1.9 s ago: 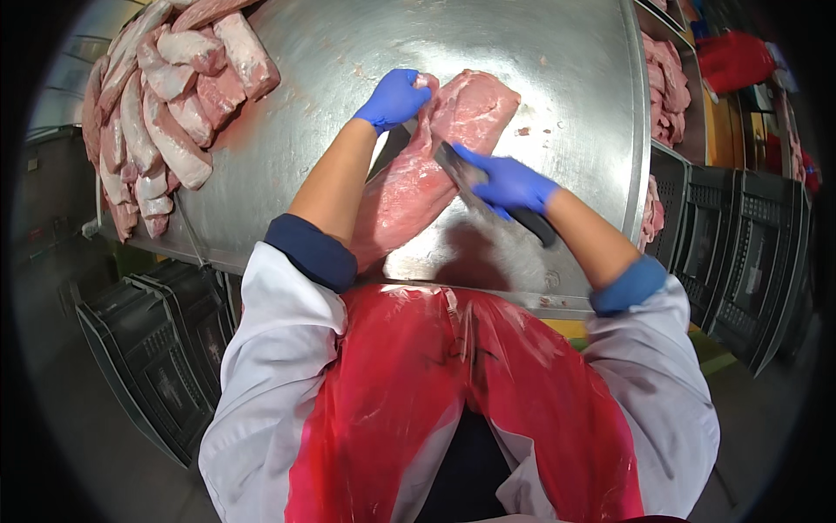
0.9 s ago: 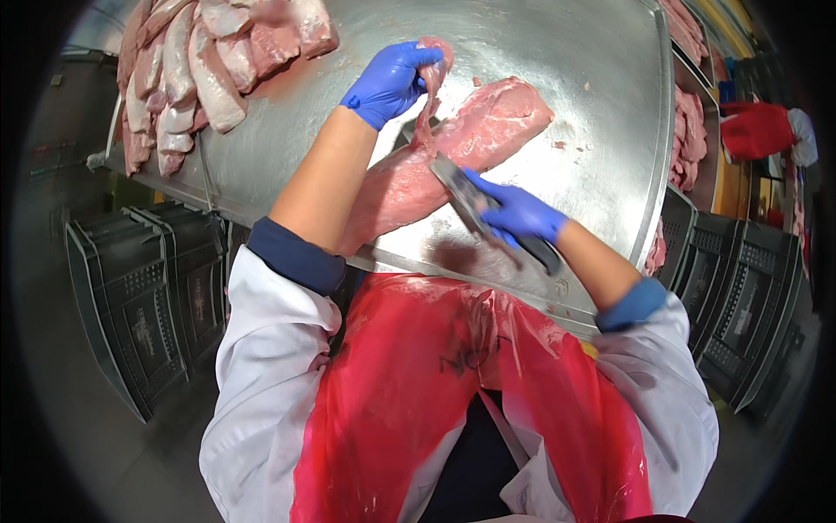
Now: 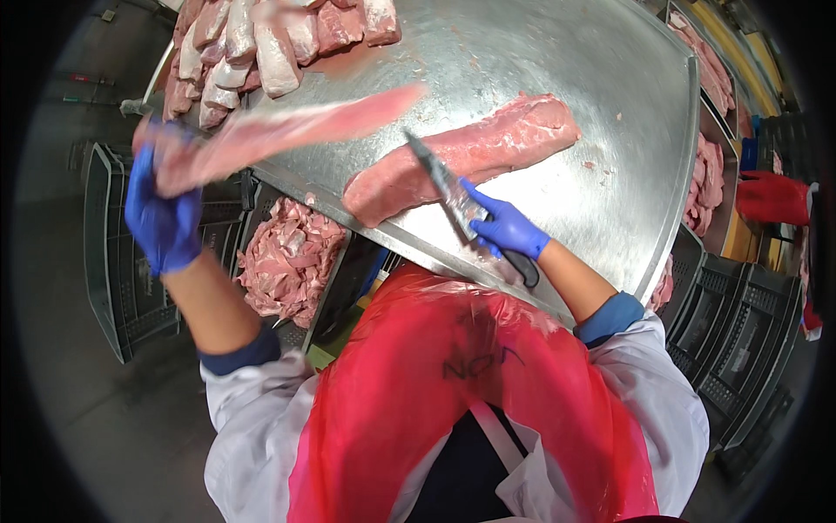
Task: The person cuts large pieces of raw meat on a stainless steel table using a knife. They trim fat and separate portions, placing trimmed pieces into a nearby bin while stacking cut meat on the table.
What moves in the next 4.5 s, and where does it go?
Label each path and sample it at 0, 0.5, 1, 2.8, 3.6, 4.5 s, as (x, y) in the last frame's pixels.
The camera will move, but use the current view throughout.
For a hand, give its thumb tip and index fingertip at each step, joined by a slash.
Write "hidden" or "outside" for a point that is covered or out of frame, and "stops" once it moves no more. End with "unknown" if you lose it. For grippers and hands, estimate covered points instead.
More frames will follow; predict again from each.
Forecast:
black-handled butcher knife: (466, 213) (555, 227) (584, 306) (590, 323) (573, 227) (543, 196)
large pork loin: (464, 157) (465, 154) (474, 127) (519, 169) (513, 159) (513, 159)
left hand: (148, 165)/(162, 123) (418, 201)/(420, 160) (434, 148)/(439, 158) (534, 199)/(540, 165) (586, 166)/(575, 162) (594, 115)/(592, 117)
right hand: (478, 226)/(466, 183) (549, 241)/(571, 207) (571, 313)/(601, 296) (584, 323)/(609, 300) (566, 234)/(583, 201) (549, 207)/(548, 170)

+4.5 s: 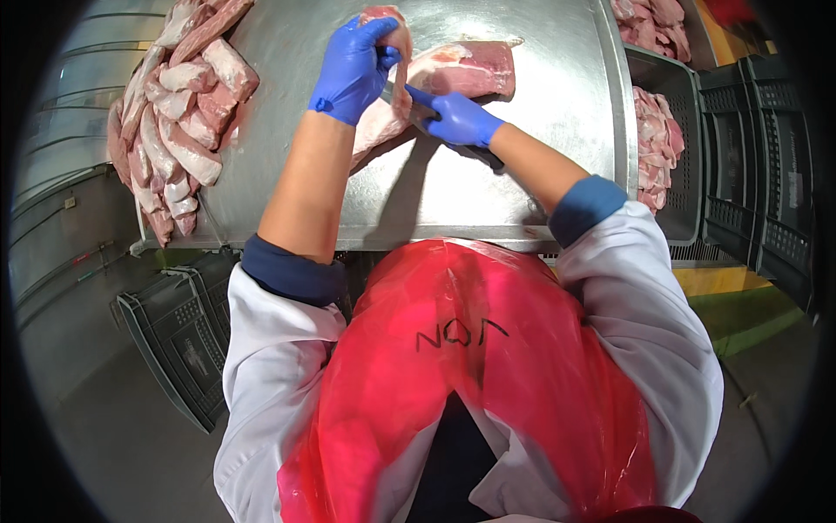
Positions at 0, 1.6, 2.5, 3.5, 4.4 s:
black-handled butcher knife: (428, 122) (322, 168) (386, 161) (486, 112) (461, 131)
long thin strip of fat: (398, 55) (212, 196) (751, 181) hidden hidden
left hand: (382, 21)/(386, 23) (101, 120)/(116, 118) outside (423, 96)/(389, 68) (410, 77)/(407, 66)
right hand: (440, 128)/(418, 95) (321, 183)/(321, 149) (368, 150)/(367, 102) (479, 108)/(506, 82) (457, 136)/(482, 107)

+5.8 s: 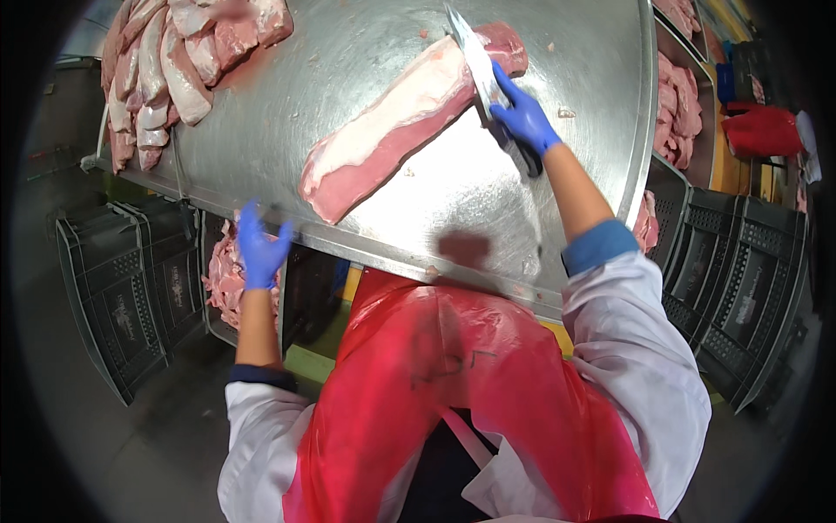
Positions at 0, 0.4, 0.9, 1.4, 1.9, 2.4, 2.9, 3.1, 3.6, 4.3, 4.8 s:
black-handled butcher knife: (494, 94) (488, 111) (476, 115) (541, 126) (457, 137) (438, 121) (441, 172) (420, 145) (387, 184) (349, 197) (302, 149)
flat fatty meat strip: hidden hidden hidden hidden (417, 87) (416, 82) (399, 91) (403, 90) (367, 83) (298, 98) (216, 139)
left hand: (293, 228)/(255, 200) (350, 182)/(331, 132) (339, 166)/(329, 116) (450, 98)/(424, 88) (423, 91)/(406, 98) (419, 87)/(407, 93) (404, 76)/(398, 84) (407, 75)/(398, 81) (374, 49)/(371, 52) (296, 32)/(294, 42) (190, 38)/(188, 50)
right hand: (494, 107)/(496, 66) (493, 122)/(492, 82) (485, 139)/(482, 99) (532, 150)/(554, 111) (457, 137)/(455, 103) (443, 134)/(441, 94) (434, 161)/(432, 122) (415, 145)/(417, 100) (381, 171)/(384, 126) (342, 192)/(348, 150) (300, 161)/(303, 120)

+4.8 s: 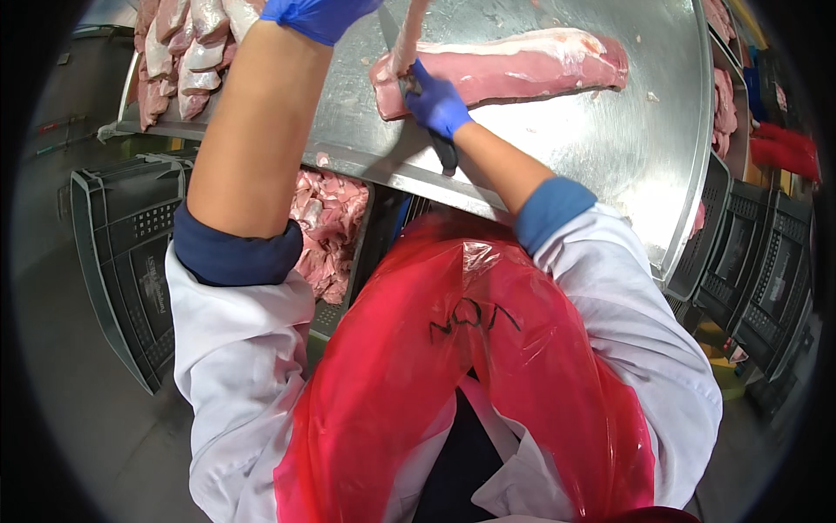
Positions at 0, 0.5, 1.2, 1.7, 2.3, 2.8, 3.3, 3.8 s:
black-handled butcher knife: (414, 92) (403, 180) (660, 227) (628, 172) (639, 161) (651, 207) (677, 217) (602, 70)
flat fatty meat strip: (411, 26) outside (604, 151) (608, 150) (599, 69) (768, 170) hidden hidden
right hand: (412, 104)/(416, 62) (412, 187)/(387, 143) (660, 235)/(669, 214) (629, 197)/(633, 171) (641, 190)/(644, 165) (660, 221)/(642, 220) (664, 223)/(660, 220) (598, 70)/(611, 48)

